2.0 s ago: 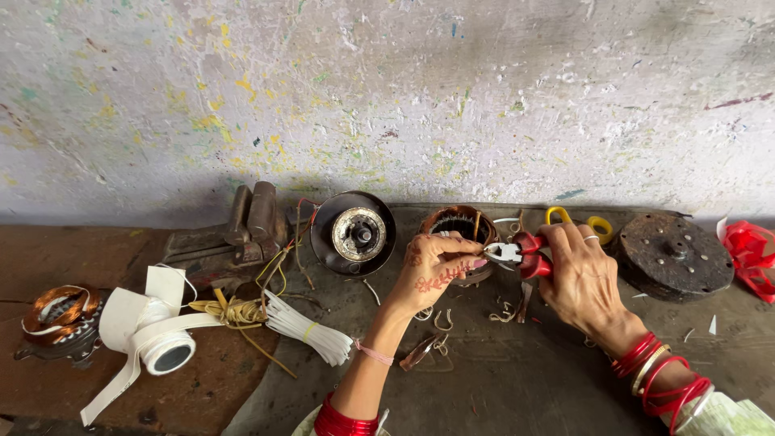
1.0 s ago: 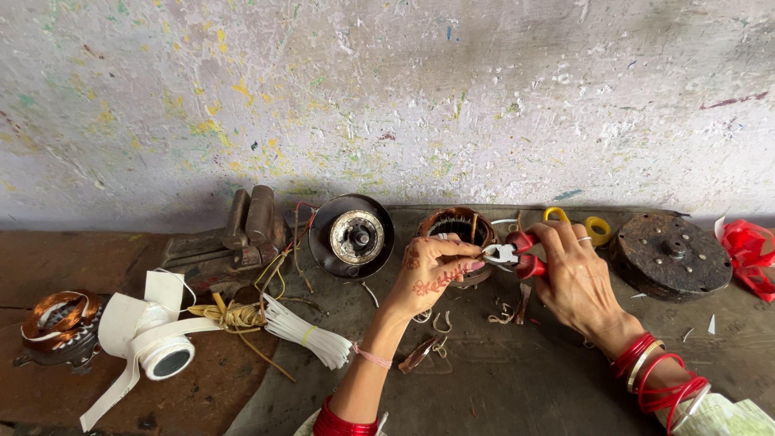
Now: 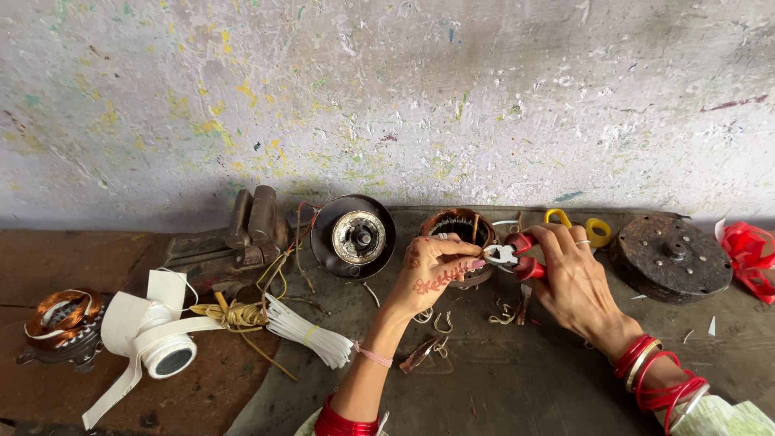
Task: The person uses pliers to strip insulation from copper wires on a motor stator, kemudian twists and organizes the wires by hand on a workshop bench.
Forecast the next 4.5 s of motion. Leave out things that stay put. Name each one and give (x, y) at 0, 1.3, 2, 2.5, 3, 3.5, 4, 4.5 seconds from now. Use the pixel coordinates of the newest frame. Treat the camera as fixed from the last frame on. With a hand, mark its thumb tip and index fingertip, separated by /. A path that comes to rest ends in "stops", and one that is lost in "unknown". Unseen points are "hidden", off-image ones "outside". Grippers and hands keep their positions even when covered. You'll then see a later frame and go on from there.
red-handled pliers: (519, 257) (511, 258) (508, 258) (514, 259) (511, 259) (510, 262) stops
left hand: (476, 266)/(483, 253) (474, 265)/(476, 257) (476, 265)/(475, 262) (477, 276)/(466, 265) stops
right hand: (538, 277)/(534, 227) (528, 275)/(529, 235) (524, 278)/(530, 233) (534, 274)/(531, 231) (531, 273)/(530, 232) (525, 269)/(527, 232) (521, 277)/(525, 231) (522, 280)/(523, 231)

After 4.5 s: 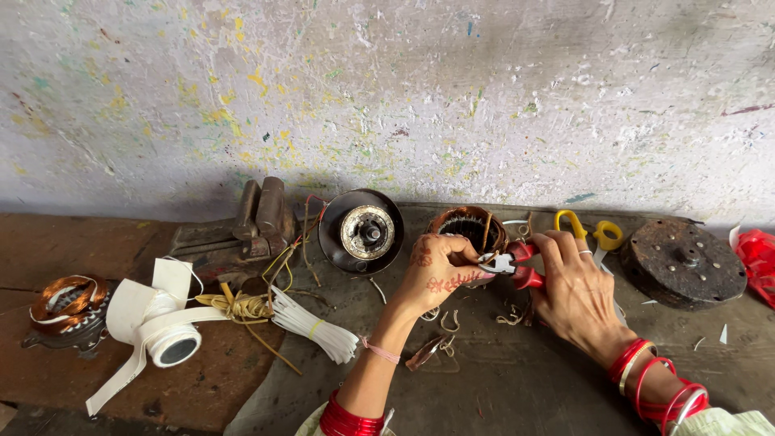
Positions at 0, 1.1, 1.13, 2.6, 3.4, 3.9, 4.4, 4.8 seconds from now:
left hand: (489, 275)/(477, 265) (483, 268)/(481, 262) (483, 268)/(482, 262) (489, 269)/(492, 255) stops
right hand: (534, 283)/(538, 233) (534, 281)/(542, 229) (535, 280)/(542, 229) (543, 272)/(545, 228) stops

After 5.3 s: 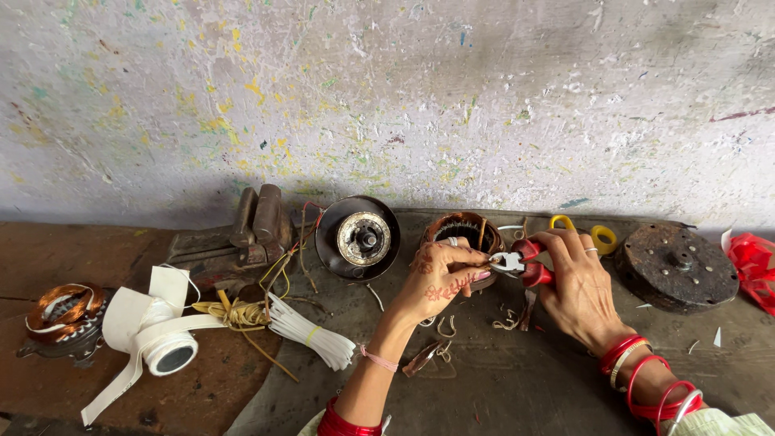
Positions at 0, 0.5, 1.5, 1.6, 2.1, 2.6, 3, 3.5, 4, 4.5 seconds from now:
red-handled pliers: (527, 263) (527, 262) (551, 240) (553, 244) (545, 261) (556, 266) stops
long tan insulation sleeve: hidden hidden (483, 259) (482, 257) (464, 243) (463, 242) (460, 250) stops
left hand: (486, 274)/(490, 261) (486, 272)/(495, 263) (476, 274)/(476, 263) (472, 277)/(471, 263) (466, 258)/(462, 251) (467, 256)/(466, 253) (464, 255)/(464, 251) (468, 259)/(466, 253) (464, 253)/(465, 249) (473, 259)/(468, 255)
right hand: (547, 280)/(540, 234) (547, 279)/(539, 235) (569, 266)/(575, 224) (579, 274)/(578, 233) (557, 280)/(566, 231) (484, 276)/(481, 259) (489, 279)/(484, 259) (488, 282)/(484, 260) (470, 282)/(473, 262) (465, 279)/(470, 266)

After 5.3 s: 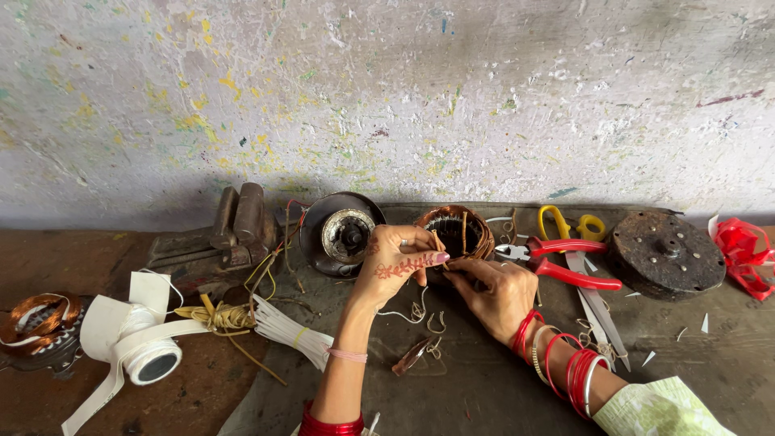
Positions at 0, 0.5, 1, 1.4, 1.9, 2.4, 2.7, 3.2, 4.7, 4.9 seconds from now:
left hand: (446, 257)/(443, 251) (455, 261)/(454, 254) (454, 255)/(451, 250) (456, 255)/(453, 249) (449, 247)/(448, 241) (453, 249)/(450, 242) (447, 246)/(449, 238) (455, 246)/(453, 240) (450, 240)/(443, 234) (439, 236)/(439, 223)

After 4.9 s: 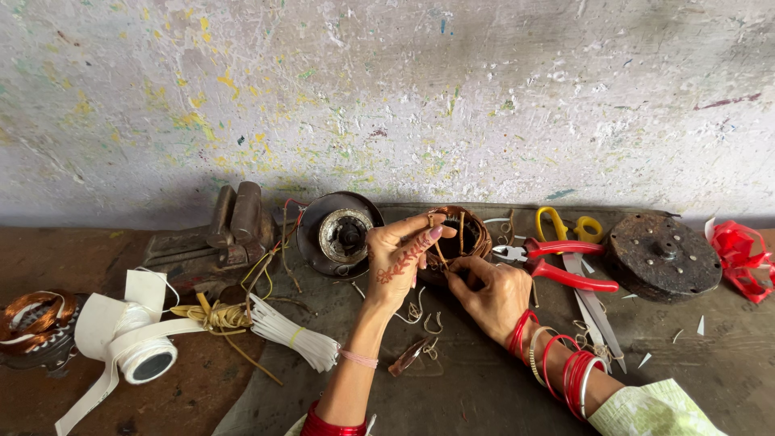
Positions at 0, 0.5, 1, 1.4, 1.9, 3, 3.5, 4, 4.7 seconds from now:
left hand: (438, 235)/(439, 222) (439, 231)/(447, 219) (450, 252)/(449, 244) (451, 247)/(450, 238) (452, 249)/(449, 239) (449, 244)/(448, 237) (449, 244)/(449, 239) (451, 244)/(448, 235) (441, 235)/(442, 227)

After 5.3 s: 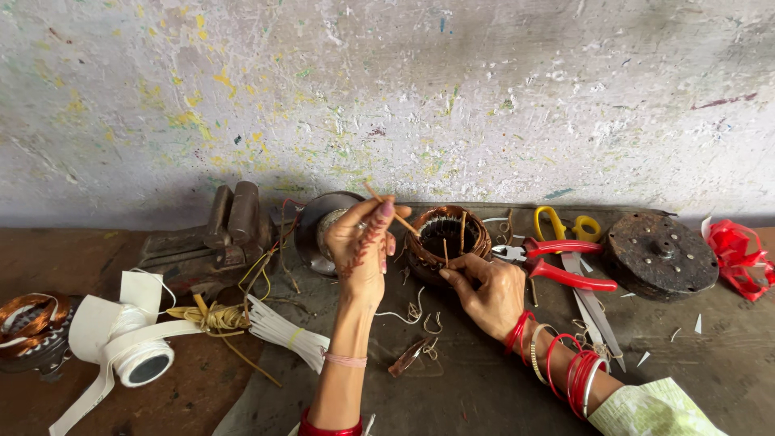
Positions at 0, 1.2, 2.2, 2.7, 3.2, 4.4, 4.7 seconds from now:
long tan insulation sleeve: (392, 211) (416, 224) (302, 277) stops
left hand: (387, 207)/(392, 201) (420, 217)/(420, 210) (444, 244)/(430, 230) (454, 278)/(448, 254) (445, 252)/(444, 246) (445, 249)/(442, 248) (442, 254)/(440, 255)
right hand: (445, 271)/(453, 268) (445, 269)/(453, 264) (448, 267)/(455, 263) (464, 252)/(467, 248) (518, 218)/(519, 221) (545, 292)/(535, 235) (567, 281)/(546, 233)

